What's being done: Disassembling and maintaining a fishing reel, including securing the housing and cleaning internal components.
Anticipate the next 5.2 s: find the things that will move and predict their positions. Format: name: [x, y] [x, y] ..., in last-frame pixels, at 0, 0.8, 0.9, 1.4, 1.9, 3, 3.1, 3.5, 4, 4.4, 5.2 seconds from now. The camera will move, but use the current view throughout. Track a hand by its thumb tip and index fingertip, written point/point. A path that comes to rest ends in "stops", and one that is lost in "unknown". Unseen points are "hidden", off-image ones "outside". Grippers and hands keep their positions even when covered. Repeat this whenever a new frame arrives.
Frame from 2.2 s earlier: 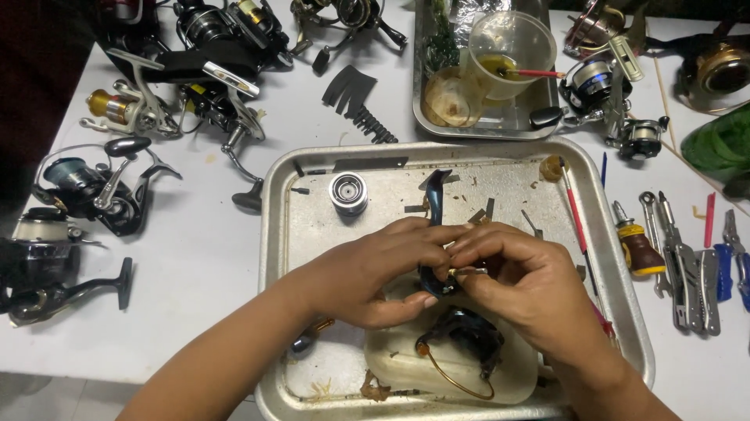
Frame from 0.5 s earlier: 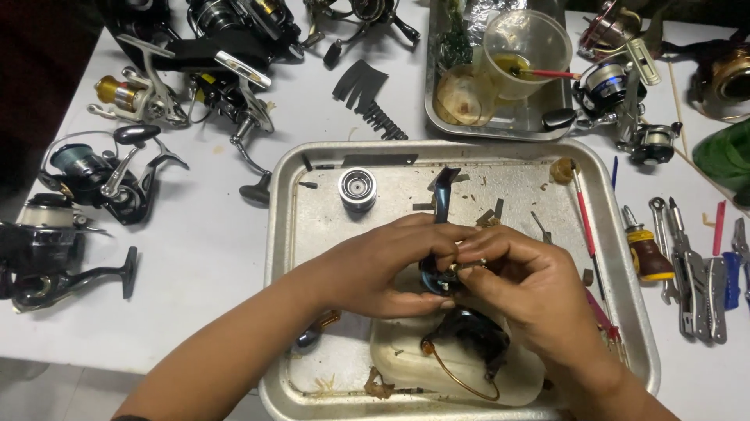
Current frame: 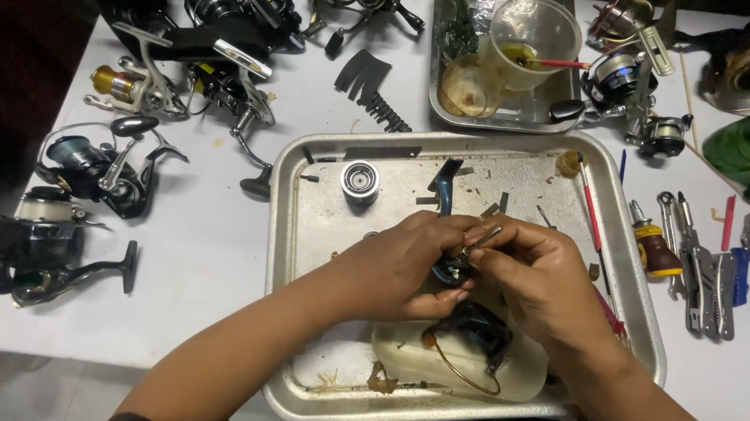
dark blue reel body with shaft: [450, 267] [451, 270] [451, 271] [450, 273] [452, 274] [443, 271] [442, 271] [445, 268] [427, 236] [425, 231] [431, 244]
screwdriver with dark red handle: [547, 220] [547, 220] [547, 220] [547, 220] [547, 220] [547, 220] [547, 220] [547, 220] [547, 220] [585, 278] [606, 271]
left hand: [463, 293]/[472, 241] [458, 298]/[469, 248] [458, 298]/[468, 250] [458, 306]/[469, 250] [453, 296]/[468, 256] [452, 310]/[462, 270] [450, 305]/[456, 253] [445, 302]/[466, 227] [440, 263]/[464, 196] [453, 256]/[458, 220] [454, 273]/[461, 191]
right hand: [474, 255]/[477, 252] [470, 261]/[480, 258] [469, 262]/[478, 260] [468, 265]/[469, 253] [469, 265]/[471, 255] [467, 286]/[464, 265] [465, 287]/[466, 266] [468, 280]/[469, 264] [601, 238]/[603, 222] [584, 292]/[600, 270] [621, 307]/[616, 269]

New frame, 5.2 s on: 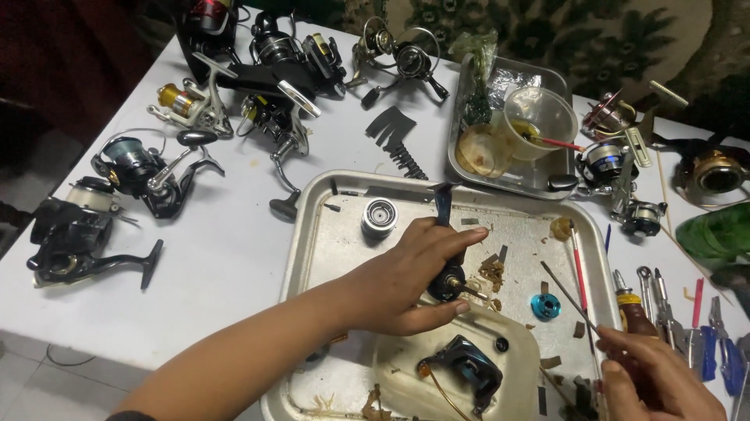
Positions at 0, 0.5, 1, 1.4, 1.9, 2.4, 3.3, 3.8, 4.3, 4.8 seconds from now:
screwdriver with dark red handle: [592, 327] [554, 346] [522, 338] [517, 334] [515, 333] [513, 333] [575, 317] [558, 280] stops
left hand: [463, 307]/[479, 235] [467, 327]/[489, 243] [467, 316]/[483, 265] [466, 314]/[480, 269] [466, 314]/[466, 281] [466, 313]/[466, 282] [451, 295]/[476, 270] [443, 290]/[467, 258] [445, 287]/[459, 281] [454, 286]/[464, 272]
right hand: [605, 362]/[601, 327] [557, 371]/[550, 341] [530, 359]/[525, 347] [527, 349]/[520, 338] [524, 344]/[519, 336] [521, 345]/[519, 337] [578, 340]/[575, 309] [483, 326]/[482, 301] [469, 314]/[469, 295] [469, 309]/[472, 288]

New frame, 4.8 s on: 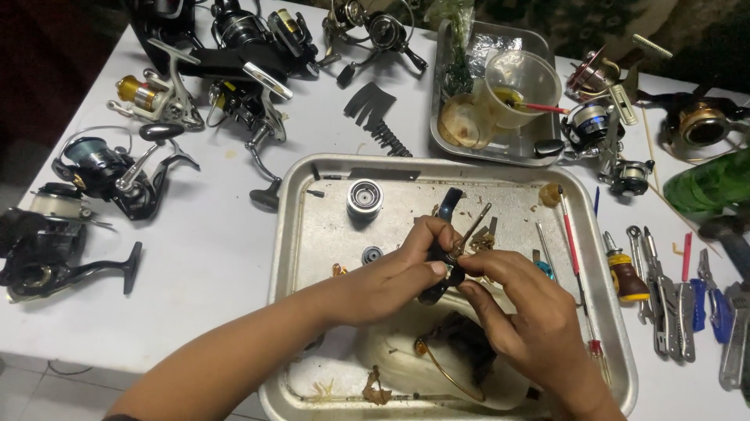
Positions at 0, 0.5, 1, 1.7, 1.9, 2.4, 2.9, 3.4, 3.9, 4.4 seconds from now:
dark blue reel body with shaft: [443, 267] [447, 263] [443, 267] [442, 270] [444, 270] [443, 267] [449, 263] [479, 256] [449, 260] [422, 229]
left hand: [444, 266]/[453, 249] [445, 285]/[457, 247] [461, 306]/[454, 258] [432, 295]/[451, 258] [435, 299]/[452, 257] [436, 291]/[452, 248] [455, 298]/[453, 253] [449, 262]/[436, 200] [447, 289]/[472, 210] [413, 239]/[440, 190]
right hand: [460, 287]/[462, 266] [469, 283]/[470, 262] [460, 291]/[462, 266] [461, 289]/[462, 269] [462, 290]/[464, 270] [460, 292]/[469, 266] [443, 295]/[465, 250] [467, 283]/[497, 259] [445, 292]/[468, 270] [583, 258]/[602, 230]

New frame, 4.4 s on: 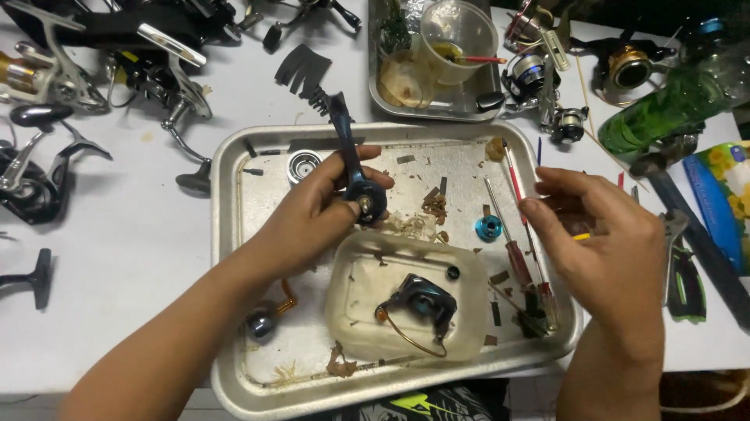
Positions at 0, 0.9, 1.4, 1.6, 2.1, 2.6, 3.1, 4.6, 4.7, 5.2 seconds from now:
dark blue reel body with shaft: [364, 196] [323, 160] [331, 165] [330, 173] [324, 175] [324, 179] [332, 176] [357, 200] [355, 200] [343, 202]
teal round housing cap: [487, 227] [487, 227] [487, 227] [487, 227] [487, 227] [487, 227] [490, 228] [371, 188] [369, 190] [358, 199]
left hand: [355, 208]/[379, 154] [306, 141]/[344, 135] [320, 157]/[348, 124] [318, 157]/[355, 130] [306, 158]/[353, 144] [305, 165]/[359, 147] [313, 163]/[357, 144] [360, 208]/[396, 168] [361, 212]/[394, 171] [366, 218]/[389, 160]
right hand: [522, 206]/[539, 177] [526, 198]/[525, 186] [524, 205]/[524, 190] [527, 199]/[526, 193] [566, 230]/[569, 214] [540, 210]/[539, 203] [490, 249]/[489, 217] [380, 210]/[363, 171] [376, 213]/[357, 172] [370, 218]/[353, 185]

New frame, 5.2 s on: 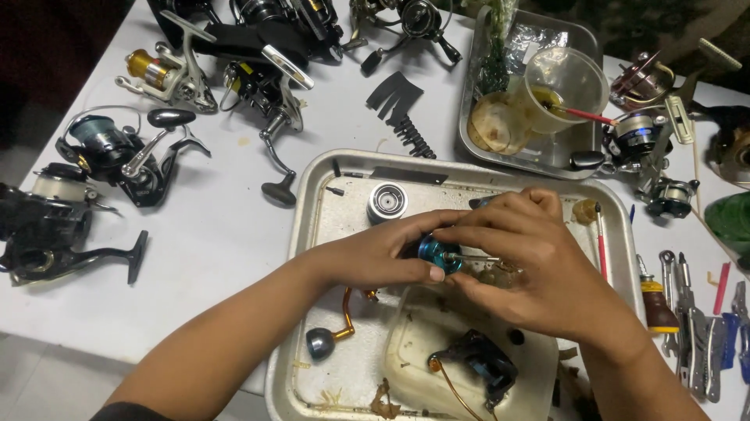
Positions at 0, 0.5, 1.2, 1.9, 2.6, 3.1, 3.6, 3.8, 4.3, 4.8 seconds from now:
dark blue reel body with shaft: [418, 248] [418, 250] [415, 254] [425, 254] [422, 252] [437, 234] [409, 195] [406, 195] [411, 211] [414, 206]
teal round housing cap: [439, 254] [438, 261] [437, 265] [447, 249] [441, 253] [433, 245] [416, 204] [416, 201] [426, 220] [426, 212]
left hand: [442, 273]/[472, 212] [439, 284]/[469, 212] [437, 290]/[466, 217] [431, 239]/[464, 212] [445, 257]/[468, 218] [439, 255]/[466, 199] [412, 221]/[427, 196] [412, 218]/[426, 194] [427, 236]/[441, 214] [428, 229]/[439, 203]
right hand: [448, 276]/[437, 238] [446, 285]/[438, 248] [445, 286]/[431, 251] [451, 268]/[444, 234] [451, 274]/[443, 238] [484, 269]/[477, 212] [600, 217]/[600, 191] [562, 260]/[562, 238] [481, 381]/[485, 338] [475, 370]/[486, 337]

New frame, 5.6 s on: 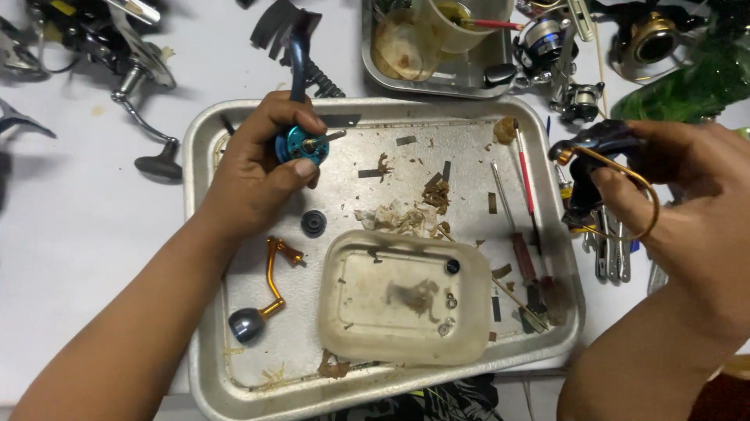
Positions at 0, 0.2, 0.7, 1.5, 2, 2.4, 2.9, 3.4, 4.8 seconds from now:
dark blue reel body with shaft: [292, 137] [289, 136] [287, 130] [287, 185] [297, 187] [297, 189] [298, 187] [299, 189] [320, 209]
teal round housing cap: [305, 146] [302, 144] [306, 134] [306, 189] [316, 192] [317, 192] [317, 192] [319, 194] [342, 213]
dark reel rotor with gold bail wire: [598, 164] [589, 205] [506, 261] [417, 306] [392, 339] stops
left hand: [311, 162]/[315, 131] [308, 162]/[310, 128] [312, 157]/[318, 116] [311, 210]/[325, 172] [324, 214]/[334, 176] [325, 215]/[335, 177] [326, 213]/[334, 174] [327, 215]/[337, 177] [349, 240]/[365, 203]
right hand: [597, 171]/[629, 127] [587, 210]/[611, 173] [507, 285]/[512, 227] [431, 327]/[414, 280] [367, 282]/[370, 285] [360, 279]/[364, 282] [354, 284]/[367, 290] [357, 284]/[368, 296] [369, 230]/[376, 224]

